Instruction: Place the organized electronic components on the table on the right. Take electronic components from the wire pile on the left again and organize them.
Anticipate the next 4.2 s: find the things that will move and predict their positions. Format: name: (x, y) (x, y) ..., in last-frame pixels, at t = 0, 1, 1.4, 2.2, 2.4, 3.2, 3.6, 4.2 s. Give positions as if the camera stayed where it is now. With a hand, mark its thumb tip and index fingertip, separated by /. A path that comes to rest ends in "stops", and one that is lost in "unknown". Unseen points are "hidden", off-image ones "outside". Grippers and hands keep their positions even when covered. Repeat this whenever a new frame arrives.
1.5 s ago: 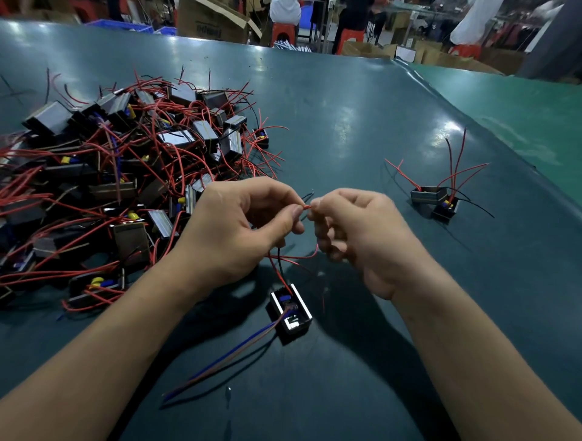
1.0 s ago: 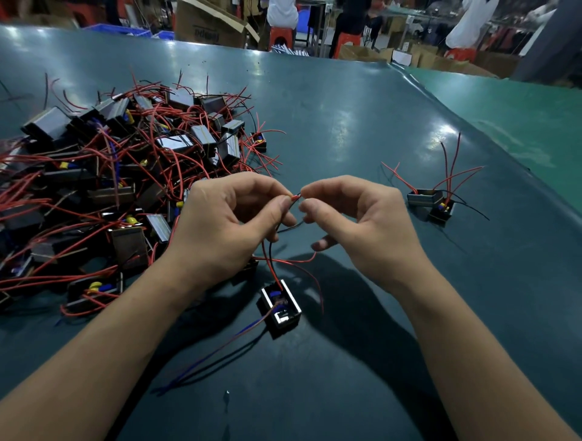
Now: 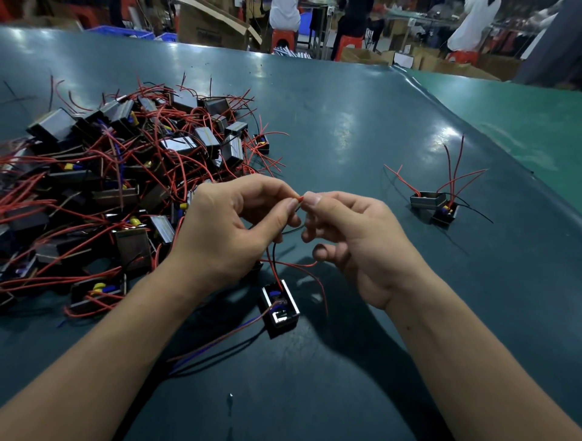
black module with blue and red wires: (280, 306) (272, 322) (272, 317) (457, 259) stops
black module with red wires: (250, 267) (246, 267) (301, 250) (416, 217) stops
left hand: (292, 203)/(297, 201) (295, 218)/(301, 217) (292, 214)/(298, 217) (252, 155)/(259, 147) (199, 126)/(219, 138) (265, 196)/(258, 195) (211, 203)/(195, 177) (228, 190)/(206, 175)
right hand: (301, 200)/(303, 212) (309, 207)/(308, 220) (303, 210)/(313, 224) (337, 166)/(330, 198) (231, 258)/(291, 184) (391, 189)/(439, 166) (366, 202)/(363, 202) (353, 189)/(343, 198)

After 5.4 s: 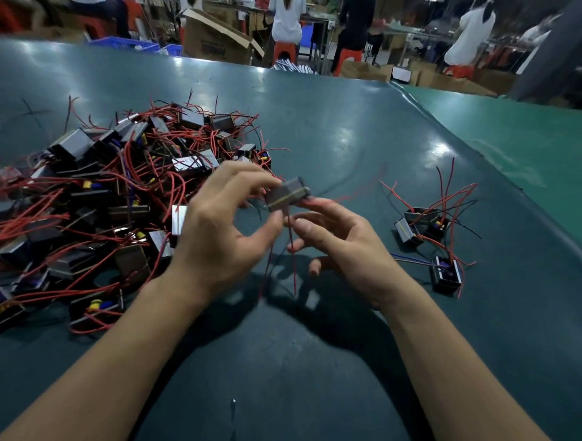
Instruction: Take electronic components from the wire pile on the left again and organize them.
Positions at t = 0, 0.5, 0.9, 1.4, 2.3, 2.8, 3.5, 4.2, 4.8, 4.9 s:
black module with red wires: (287, 194) (313, 221) (317, 233) (313, 242) (321, 268) (323, 270) (320, 263) (298, 285) (332, 295) (317, 294)
black module with red wires: hidden (224, 183) (224, 183) (222, 182) (283, 272) (276, 263) (281, 260) (288, 262) (289, 254) (295, 257)
left hand: (279, 206)/(275, 185) (287, 209)/(280, 217) (230, 193)/(212, 162) (240, 182)/(212, 169) (269, 267)/(286, 279) (239, 246)/(281, 224) (296, 245)/(300, 230) (305, 221)/(303, 220) (289, 224)/(286, 218) (294, 235)/(291, 229)
right hand: (296, 227)/(288, 204) (310, 211)/(307, 217) (311, 216)/(312, 230) (303, 225)/(308, 239) (316, 227)/(320, 222) (327, 220)/(332, 221) (335, 210)/(326, 208) (316, 221)/(308, 214) (331, 210)/(319, 216) (324, 212)/(314, 213)

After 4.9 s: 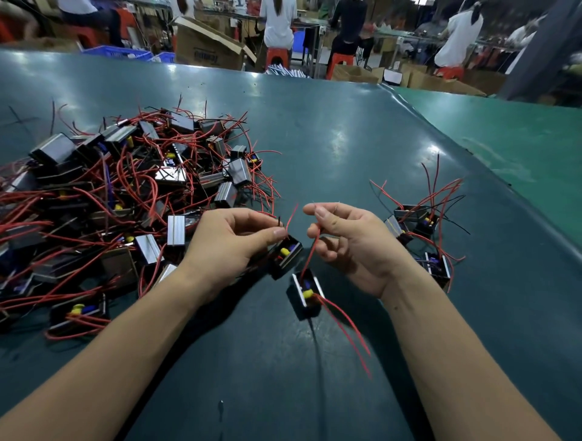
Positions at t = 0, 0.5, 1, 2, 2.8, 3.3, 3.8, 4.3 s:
black module with red wires: (306, 293) (312, 280) (311, 287) (289, 291) (293, 289) stops
black module with red wires: (285, 256) (291, 262) (290, 292) (277, 260) (277, 260) (276, 264) (276, 270) (276, 278)
left hand: (282, 234)/(279, 228) (280, 259)/(278, 259) (302, 269)/(294, 263) (290, 224)/(289, 208) (292, 219)/(293, 221) (286, 224)/(293, 219) (285, 229)/(290, 233) (285, 242)/(293, 239)
right hand: (312, 211)/(302, 212) (328, 215)/(322, 213) (317, 219)/(323, 210) (298, 215)/(291, 213) (298, 212)/(300, 213) (304, 207)/(303, 212) (301, 209)/(298, 211) (297, 222)/(305, 246)

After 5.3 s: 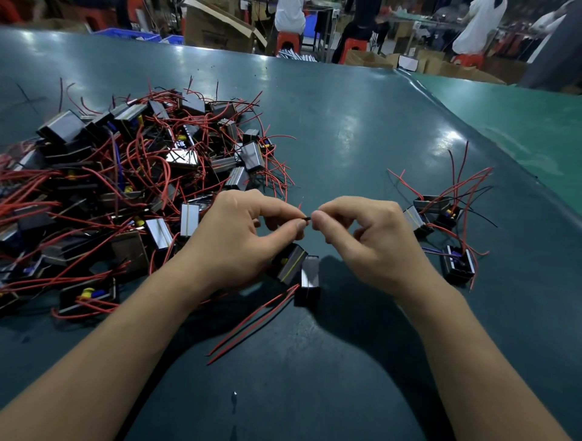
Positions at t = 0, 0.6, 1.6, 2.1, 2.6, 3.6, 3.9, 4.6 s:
black module with red wires: (309, 277) (307, 277) (326, 282) (315, 282) (318, 278) (324, 273) (324, 273) (321, 287)
black module with red wires: (288, 264) (287, 259) (288, 280) (285, 281) (283, 282) (280, 262) (281, 265) (282, 268)
left hand: (302, 223)/(310, 221) (280, 199)/(289, 195) (280, 222)/(287, 240) (283, 231)/(291, 231) (305, 230)/(307, 236) (279, 212)/(282, 207) (289, 221)/(290, 209) (297, 213)/(296, 214)
right hand: (316, 213)/(315, 229) (330, 195)/(328, 239) (311, 260)/(301, 255) (299, 243)/(302, 236) (319, 206)/(319, 193) (302, 222)/(306, 199) (313, 210)/(325, 210) (304, 207)/(309, 201)

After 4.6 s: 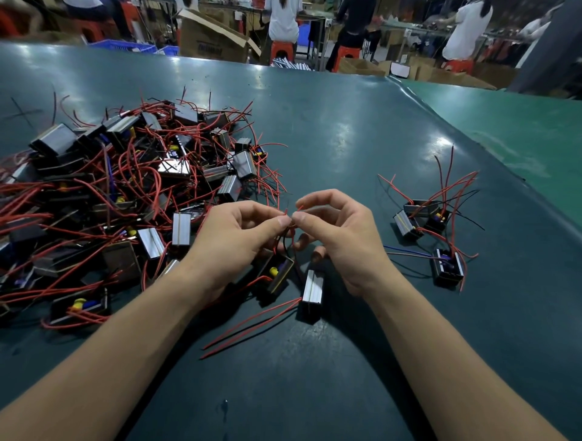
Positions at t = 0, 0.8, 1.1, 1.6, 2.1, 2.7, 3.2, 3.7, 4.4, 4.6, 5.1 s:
black module with red wires: (312, 293) (308, 289) (307, 288) (306, 303) (300, 312) (296, 309) (290, 303) (294, 305) (467, 274) stops
black module with red wires: (274, 275) (266, 268) (263, 270) (254, 275) (251, 274) (248, 273) (248, 267) (247, 274) (277, 273) (285, 264) (382, 240)
left hand: (287, 220)/(287, 221) (291, 216)/(292, 217) (290, 217)/(291, 220) (290, 236)/(293, 237) (291, 239)/(295, 241) (288, 236)/(291, 237) (282, 230)/(284, 231) (289, 236)/(291, 238) (275, 214)/(272, 208) (275, 211)/(280, 212) (247, 193)/(251, 194)
right hand: (294, 214)/(299, 208) (300, 209)/(301, 207) (303, 212)/(305, 213) (297, 224)/(295, 223) (299, 227)/(305, 243) (298, 227)/(300, 243) (294, 221)/(295, 237) (296, 232)/(296, 239) (272, 244)/(288, 233) (269, 248)/(288, 228) (406, 183)/(450, 153)

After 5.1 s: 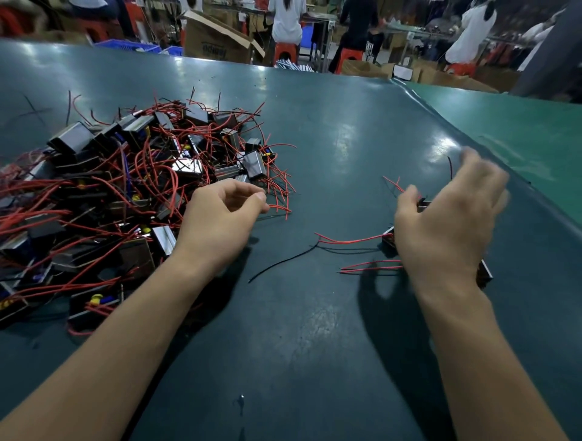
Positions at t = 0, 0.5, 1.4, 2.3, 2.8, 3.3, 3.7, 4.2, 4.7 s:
black module with red wires: (393, 240) (447, 241) stops
black module with red wires: (240, 187) (239, 187) (325, 223) (357, 245) (346, 250) (345, 255) (348, 258) (337, 256) (347, 261)
black module with red wires: hidden hidden hidden hidden (257, 184) (291, 231) (316, 267) (292, 283) (290, 302)
left hand: (260, 192)/(263, 193) (247, 193)/(238, 176) (312, 230)/(307, 202) (245, 224)/(212, 215) (271, 197)/(270, 150) (323, 272)/(350, 248) (324, 239)/(304, 225) (308, 215)/(305, 223) (304, 201)/(302, 252)
right hand: (418, 183)/(462, 154) (370, 207)/(376, 202) (326, 204)/(324, 204) (338, 200)/(341, 203) (333, 206)/(336, 210) (337, 211)/(335, 207) (347, 216)/(339, 211) (346, 208)/(340, 204) (351, 203)/(346, 196)

